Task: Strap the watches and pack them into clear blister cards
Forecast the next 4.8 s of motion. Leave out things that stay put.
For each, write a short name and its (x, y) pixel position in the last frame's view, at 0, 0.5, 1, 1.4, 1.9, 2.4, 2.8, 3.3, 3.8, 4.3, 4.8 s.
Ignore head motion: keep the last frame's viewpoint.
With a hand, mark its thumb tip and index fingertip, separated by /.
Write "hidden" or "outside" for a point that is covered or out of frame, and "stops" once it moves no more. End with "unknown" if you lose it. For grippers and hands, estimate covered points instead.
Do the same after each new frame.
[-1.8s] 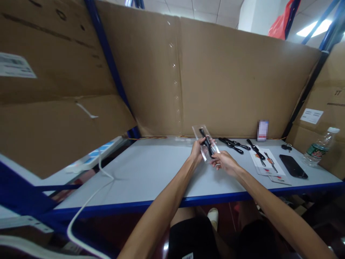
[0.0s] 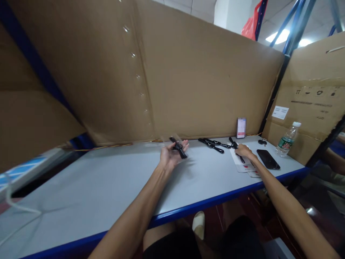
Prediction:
clear plastic blister shell: (177, 147) (174, 146) (174, 146) (174, 147) (173, 147) (174, 147) (175, 147) (178, 146) (183, 143) (200, 155) (193, 161)
black watch-shaped tool: (178, 147) (174, 146) (175, 145) (175, 145) (174, 146) (175, 146) (176, 146) (179, 145) (185, 142) (206, 153) (198, 157)
black watch-shaped tool: (235, 145) (217, 147) (201, 148) stops
white printed backing card: (239, 160) (239, 160) (239, 160) (239, 160) (239, 155) (217, 166) (214, 171) (192, 164) (205, 172) stops
right hand: (237, 152)/(237, 151) (223, 151)/(224, 155) (206, 152)/(209, 150) (223, 149)/(228, 148) (242, 160)/(249, 152) (232, 166)/(233, 167) (221, 171)/(220, 167) (196, 151)/(199, 152) (198, 148)/(199, 148) (223, 144)/(221, 144) (209, 140)/(210, 143)

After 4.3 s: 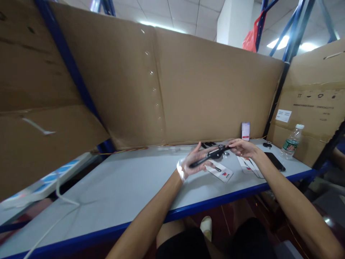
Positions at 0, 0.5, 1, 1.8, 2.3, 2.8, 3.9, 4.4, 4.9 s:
clear plastic blister shell: (208, 157) (201, 163) (188, 150) (181, 151) (181, 151) (182, 150) (178, 150) (180, 139) (172, 150)
black watch-shaped tool: (213, 155) (206, 159) (189, 150) (181, 150) (182, 149) (182, 150) (178, 149) (175, 139) (173, 149)
white printed backing card: (218, 170) (218, 170) (214, 165) (226, 178) (218, 190) (216, 188) (214, 182) (212, 177) (210, 173)
left hand: (205, 145)/(213, 147) (206, 153)/(212, 150) (189, 146)/(190, 141) (173, 142)/(180, 143) (169, 144)/(180, 143) (169, 143)/(181, 142) (166, 142)/(178, 142) (165, 161)/(173, 143) (159, 144)/(171, 139)
right hand: (229, 147)/(227, 146) (216, 143)/(217, 145) (219, 175)/(223, 166) (239, 193)/(241, 179) (233, 214)/(231, 196) (229, 212)/(229, 195) (230, 205)/(229, 186) unknown

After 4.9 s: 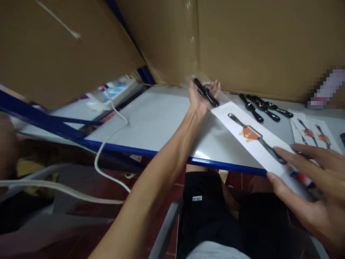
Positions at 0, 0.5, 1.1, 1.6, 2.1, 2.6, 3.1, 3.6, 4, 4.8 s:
clear plastic blister shell: (205, 94) (210, 95) (206, 85) (202, 84) (214, 99) (217, 92) (218, 93) hidden hidden hidden
black watch-shaped tool: (206, 93) (210, 96) (208, 87) (206, 84) hidden hidden hidden hidden hidden hidden
white printed backing card: (254, 139) (258, 145) (230, 114) (227, 113) (220, 101) (221, 94) (221, 95) (239, 94) (172, 93) (170, 98)
left hand: (191, 80)/(206, 76) (195, 85)/(209, 84) (199, 89)/(215, 85) (200, 88)/(218, 82) (204, 86)/(222, 81) (208, 82)/(227, 79) (209, 84)/(228, 81) (240, 85)/(238, 89) (175, 89)/(176, 91) (179, 88)/(175, 79)
right hand: (274, 172)/(273, 145) (276, 179)/(274, 157) (234, 132)/(239, 128) (253, 136)/(245, 143) (231, 113)/(230, 130) (228, 112)/(227, 125) (228, 113)/(228, 125) (248, 120)/(241, 134) (262, 140)/(257, 149) (256, 142)/(253, 151)

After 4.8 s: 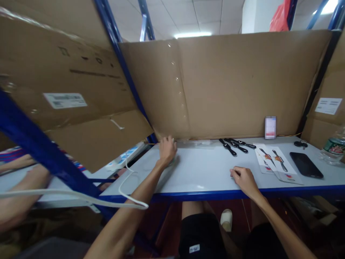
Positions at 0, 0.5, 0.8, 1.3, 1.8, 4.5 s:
clear plastic blister shell: (189, 143) (206, 143) (212, 144) (210, 144) (220, 155) (206, 143)
left hand: (175, 143)/(172, 138) (195, 146)/(196, 147) (206, 147)/(204, 147) (202, 144)/(202, 145) (215, 159)/(220, 162) (203, 136)/(216, 136)
right hand: (232, 170)/(232, 179) (232, 171)/(231, 179) (232, 171)/(231, 179) (233, 170)/(231, 178) (253, 161)/(246, 163) unknown

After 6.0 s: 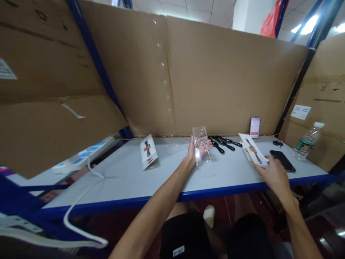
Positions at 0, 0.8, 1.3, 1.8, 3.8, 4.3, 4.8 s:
black watch-shaped tool: (217, 145) (217, 145) hidden hidden (204, 139) (201, 143) (198, 143)
white printed backing card: (253, 150) (217, 159) (229, 164) (229, 164) (229, 164) (229, 164) (222, 160)
clear plastic blister shell: (202, 145) (208, 142) (214, 144) (214, 157) (203, 141) (201, 142) (198, 143)
left hand: (193, 136)/(206, 136) (197, 132)/(211, 131) (210, 136)/(228, 146) (213, 144)/(224, 147) (200, 137)/(209, 139) (198, 137)/(205, 137) (193, 136)/(200, 135)
right hand: (257, 163)/(266, 158) (219, 155)/(221, 160) (251, 158)/(252, 156) (239, 142)/(239, 136) (209, 151)/(204, 143) (198, 153)/(199, 147) (230, 173)/(235, 166)

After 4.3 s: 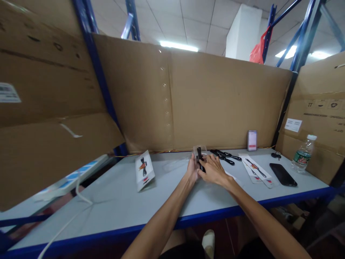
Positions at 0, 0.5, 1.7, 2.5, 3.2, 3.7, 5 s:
white printed backing card: (230, 176) (223, 177) (219, 230) (226, 229) (225, 232) (214, 220) (203, 186)
left hand: (196, 152)/(204, 151) (192, 151)/(199, 150) (185, 152)/(198, 148) (187, 151)/(199, 147) (190, 152)/(201, 149) (191, 152)/(201, 151) unknown
right hand: (198, 169)/(198, 163) (231, 190)/(236, 181) (228, 250)/(222, 245) (239, 247)/(226, 248) (237, 248)/(232, 251) (222, 238)/(218, 241) (210, 210)/(208, 218)

